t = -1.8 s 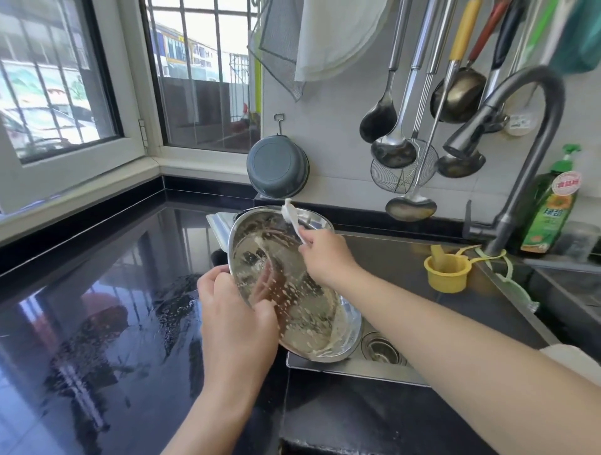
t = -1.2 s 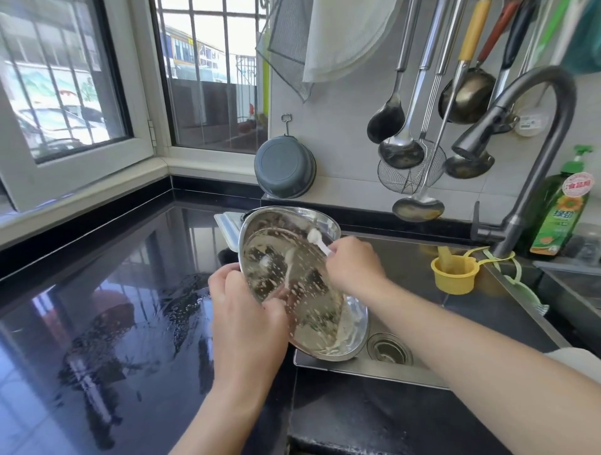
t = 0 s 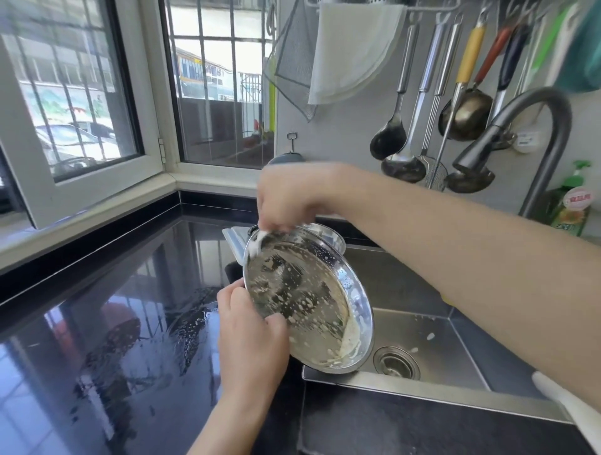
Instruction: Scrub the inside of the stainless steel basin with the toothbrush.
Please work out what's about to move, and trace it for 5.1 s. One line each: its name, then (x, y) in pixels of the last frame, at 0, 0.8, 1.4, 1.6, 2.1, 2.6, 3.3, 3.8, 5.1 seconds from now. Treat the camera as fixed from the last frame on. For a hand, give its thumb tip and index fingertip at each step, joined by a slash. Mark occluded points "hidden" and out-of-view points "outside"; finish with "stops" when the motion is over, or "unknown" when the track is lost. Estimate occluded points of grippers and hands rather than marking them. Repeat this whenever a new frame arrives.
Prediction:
stainless steel basin: (309, 298) (309, 303) (314, 319) (313, 319) (310, 320) (318, 319) (315, 317) (315, 317) (416, 311)
white toothbrush: (261, 235) (265, 273) (295, 348) (332, 374) (417, 335) (360, 259) (388, 299) (380, 376) (478, 288)
left hand: (267, 316)/(272, 298) (265, 312)/(265, 286) (252, 303)/(247, 311) (243, 312)/(238, 321) (238, 328)/(234, 330) (244, 322)/(241, 324) (244, 316)/(257, 309) (248, 317)/(253, 319) (393, 287)/(395, 290)
right hand: (270, 221)/(275, 223) (283, 276)/(261, 263) (316, 339)/(288, 333) (351, 368)/(322, 362) (437, 333)/(408, 326) (382, 246)/(366, 249) (415, 288)/(415, 295) (405, 349)/(387, 361) (487, 296)/(479, 299)

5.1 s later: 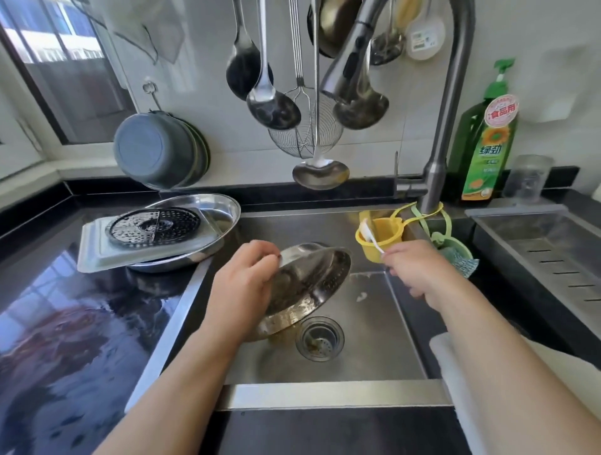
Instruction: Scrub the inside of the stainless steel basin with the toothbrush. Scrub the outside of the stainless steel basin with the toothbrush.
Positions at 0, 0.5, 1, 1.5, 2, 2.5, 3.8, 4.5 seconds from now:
stainless steel basin: (296, 289) (305, 323) (314, 318) (305, 300) (306, 304) (307, 303) (280, 281) (283, 281)
white toothbrush: (377, 246) (356, 253) (339, 272) (311, 281) (309, 285) (312, 269) (316, 284) (349, 284)
left hand: (266, 265)/(270, 268) (248, 295)/(256, 266) (267, 278)/(263, 253) (285, 294)/(297, 267) (290, 299)/(297, 272) (298, 297)/(306, 273) (266, 281)/(285, 278) (265, 277)/(276, 272)
right hand: (387, 253)/(380, 258) (367, 264)/(360, 273) (354, 281)/(344, 284) (326, 281)/(308, 271) (320, 284)/(303, 272) (323, 269)/(310, 254) (326, 286)/(313, 276) (362, 288)/(348, 279)

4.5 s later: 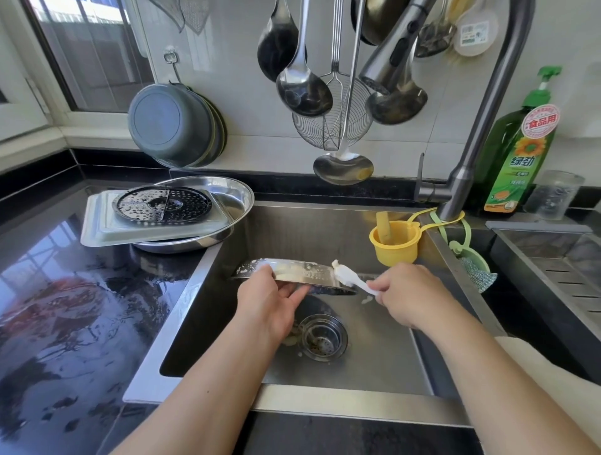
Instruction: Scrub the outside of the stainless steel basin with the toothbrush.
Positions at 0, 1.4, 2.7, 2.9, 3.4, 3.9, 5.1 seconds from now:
stainless steel basin: (295, 276) (305, 294) (302, 278) (302, 276) (292, 273) (295, 266) (291, 271)
white toothbrush: (363, 286) (318, 276) (340, 269) (317, 290) (312, 289) (314, 282) (319, 281)
left hand: (277, 270)/(288, 266) (277, 250)/(302, 263) (272, 262)/(286, 261) (288, 270)/(305, 270) (275, 271)/(288, 266) (275, 264)/(290, 261) (280, 266)/(290, 262)
right hand: (378, 292)/(363, 281) (332, 279)/(318, 270) (346, 277)/(336, 279) (326, 294)/(318, 292) (319, 292)/(316, 295) (323, 290)/(329, 298) (324, 290)/(333, 302)

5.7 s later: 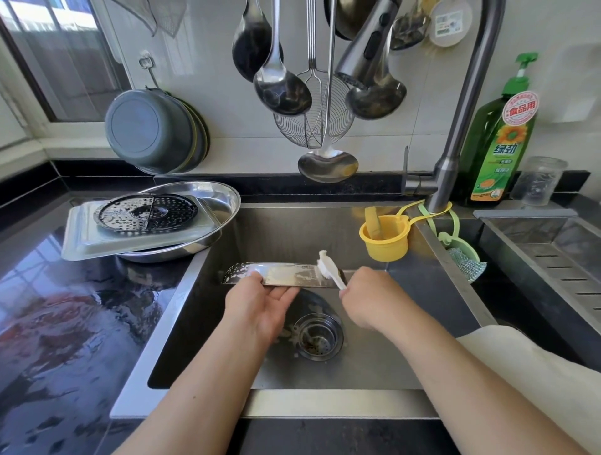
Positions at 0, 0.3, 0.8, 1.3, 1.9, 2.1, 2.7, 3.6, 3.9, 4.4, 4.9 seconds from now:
white toothbrush: (338, 281) (311, 285) (321, 280) (339, 280) (317, 279) (318, 281) (346, 277) (337, 281) (329, 279) (328, 281) (310, 286)
left hand: (262, 272)/(277, 269) (272, 275)/(279, 268) (275, 267)/(280, 261) (270, 266)/(288, 265) (289, 268)/(296, 263) (272, 266)/(281, 262) (269, 261)/(276, 257) (269, 264)/(290, 262) (266, 266)/(282, 263) (272, 269)/(276, 264) (291, 271)/(298, 265)
right hand: (342, 288)/(352, 287) (317, 293)/(328, 303) (326, 285)/(334, 294) (346, 288)/(352, 293) (322, 289)/(328, 302) (326, 288)/(332, 301) (358, 293)/(357, 296) (344, 295)/(348, 297) (333, 289)/(341, 295) (333, 288)/(340, 300) (315, 293)/(326, 314)

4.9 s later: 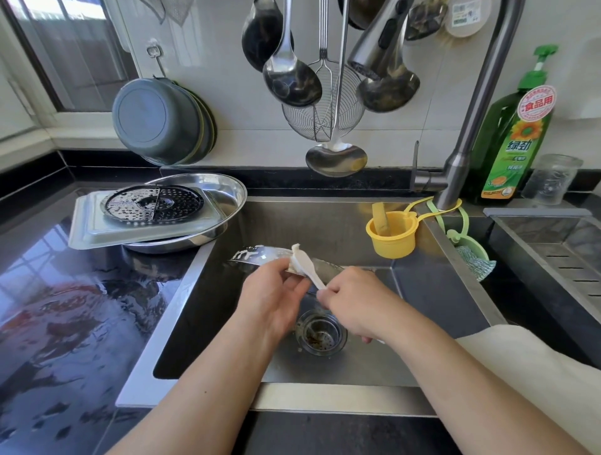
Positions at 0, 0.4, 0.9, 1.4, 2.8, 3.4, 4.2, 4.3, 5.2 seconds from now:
white toothbrush: (316, 281) (333, 280) (347, 275) (350, 284) (333, 282) (336, 280) (338, 282) (313, 280) (359, 290)
left hand: (297, 265)/(304, 260) (285, 263)/(297, 260) (285, 245)/(301, 250) (269, 265)/(278, 260) (278, 261)/(285, 260) (273, 265)/(290, 261) (273, 258)/(299, 259) (273, 254)/(304, 259) (260, 261)/(278, 258)
right hand: (322, 288)/(332, 309) (337, 290)/(346, 297) (351, 281)/(358, 295) (358, 295)/(367, 304) (334, 284)/(341, 297) (340, 288)/(352, 298) (340, 290)/(352, 297) (316, 289)/(328, 295) (359, 295)/(377, 300)

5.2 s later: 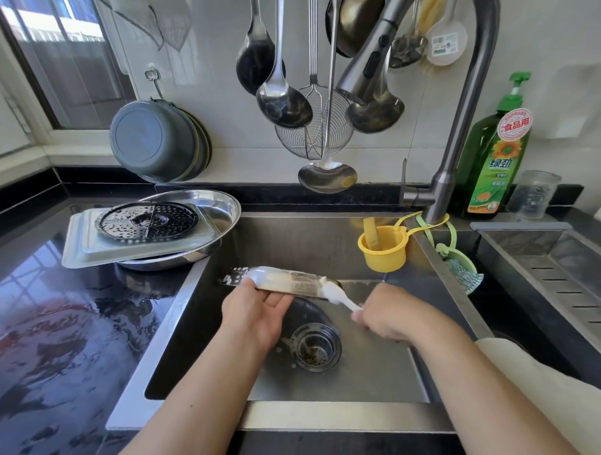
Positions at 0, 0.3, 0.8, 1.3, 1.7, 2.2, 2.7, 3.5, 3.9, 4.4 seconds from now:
white toothbrush: (351, 305) (341, 299) (318, 306) (339, 292) (323, 291) (320, 291) (321, 298) (323, 301) (345, 295) (309, 304)
left hand: (254, 277)/(271, 274) (274, 278)/(280, 270) (271, 291)/(281, 283) (263, 287)/(269, 280) (257, 284)/(264, 280) (252, 281)/(261, 275) (249, 280)/(258, 273) (271, 285)/(275, 277) (241, 299)/(244, 289) (253, 289)/(254, 282)
right hand: (351, 310)/(369, 314) (342, 304)/(350, 320) (318, 311)/(331, 327) (344, 292)/(348, 305) (323, 296)/(336, 306) (322, 295)/(330, 303) (325, 306)/(328, 325) (321, 306)/(331, 337) (342, 297)/(352, 328) (308, 310)/(315, 332)

